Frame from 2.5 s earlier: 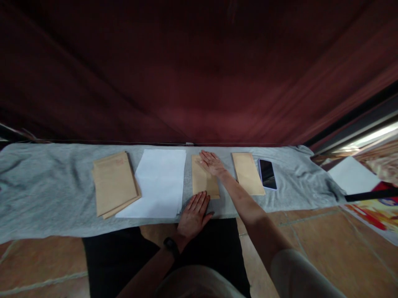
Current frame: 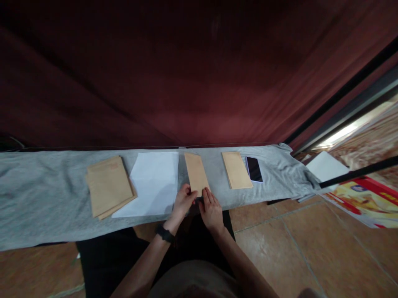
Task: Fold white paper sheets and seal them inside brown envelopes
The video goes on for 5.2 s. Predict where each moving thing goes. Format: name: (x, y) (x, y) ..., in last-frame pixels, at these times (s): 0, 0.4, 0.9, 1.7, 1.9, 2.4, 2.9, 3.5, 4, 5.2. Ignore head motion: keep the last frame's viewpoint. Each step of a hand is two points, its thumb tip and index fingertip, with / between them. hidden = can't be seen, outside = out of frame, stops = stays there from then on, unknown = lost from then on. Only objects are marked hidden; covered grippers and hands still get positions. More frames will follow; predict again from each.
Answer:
brown envelope: (197, 173) (202, 174) (201, 180) (200, 182) (201, 182) (200, 182) (200, 179) stops
left hand: (198, 191)/(195, 191) (201, 190)/(203, 188) (207, 197)/(211, 188) (207, 176)/(206, 166) (206, 171)/(204, 162) (209, 186)/(211, 176) (215, 208)/(218, 194) (204, 205)/(210, 201) (202, 204)/(207, 203) (203, 202)/(209, 194)
right hand: (202, 202)/(202, 190) (213, 194)/(211, 199) (207, 201)/(204, 208) (211, 206)/(208, 193) (212, 205)/(209, 193) (219, 200)/(216, 192) (221, 200)/(217, 194) (218, 202)/(211, 196) (218, 202)/(211, 195) (216, 207)/(210, 197)

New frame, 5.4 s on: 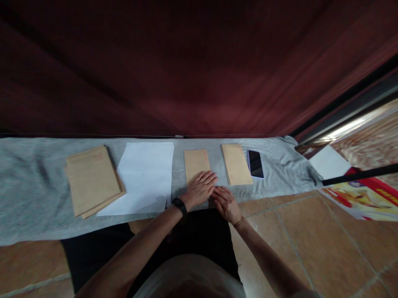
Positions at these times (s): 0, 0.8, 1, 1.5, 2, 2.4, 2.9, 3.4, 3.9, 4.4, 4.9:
left hand: (214, 187)/(218, 180) (209, 203)/(213, 189) (205, 210)/(209, 194) (197, 215)/(200, 197) (193, 217)/(195, 199) (194, 217)/(194, 199) (207, 216)/(209, 194) (199, 216)/(200, 195) (197, 211)/(195, 196) (197, 199)/(197, 195) (200, 184)/(202, 184)
right hand: (216, 202)/(209, 194) (218, 200)/(211, 193) (212, 201)/(207, 190) (212, 205)/(209, 192) (195, 209)/(193, 194) (209, 204)/(207, 191) (209, 206)/(207, 192) (212, 204)/(211, 191) (216, 196)/(214, 189) (211, 192)/(210, 192) (210, 190)/(208, 182)

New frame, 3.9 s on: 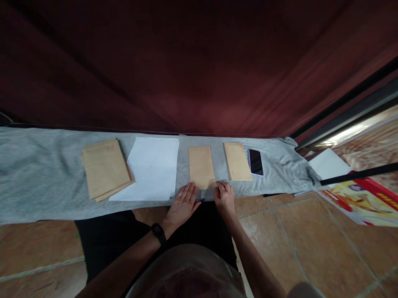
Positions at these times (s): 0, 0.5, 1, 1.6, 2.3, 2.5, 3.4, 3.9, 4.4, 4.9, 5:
brown envelope: (201, 166) (201, 164) (196, 159) (196, 167) stops
left hand: (199, 202)/(198, 189) (199, 191)/(200, 187) (203, 176)/(205, 177) (205, 183)/(206, 190) (205, 205)/(206, 189) (203, 204)/(205, 189) (187, 197)/(194, 188) (187, 194)/(194, 187) (197, 201)/(197, 187) (197, 202)/(195, 186) (202, 201)/(200, 185)
right hand: (217, 189)/(215, 183) (213, 184)/(212, 184) (212, 180)/(211, 174) (211, 184)/(211, 180) (212, 185)/(211, 181) (207, 190)/(205, 184) (209, 195)/(207, 185) (207, 195)/(206, 184) (201, 197)/(200, 184) (208, 196)/(208, 184) (208, 196)/(207, 184)

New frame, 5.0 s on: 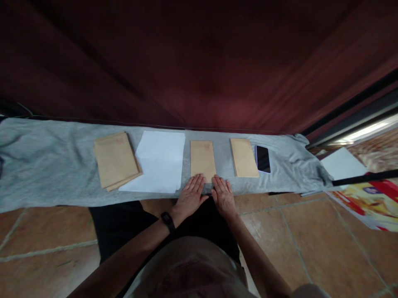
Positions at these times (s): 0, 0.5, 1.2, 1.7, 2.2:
left hand: (207, 196)/(206, 180) (211, 196)/(210, 178) (199, 194)/(196, 178) (197, 187)/(197, 176) (196, 183)/(194, 172)

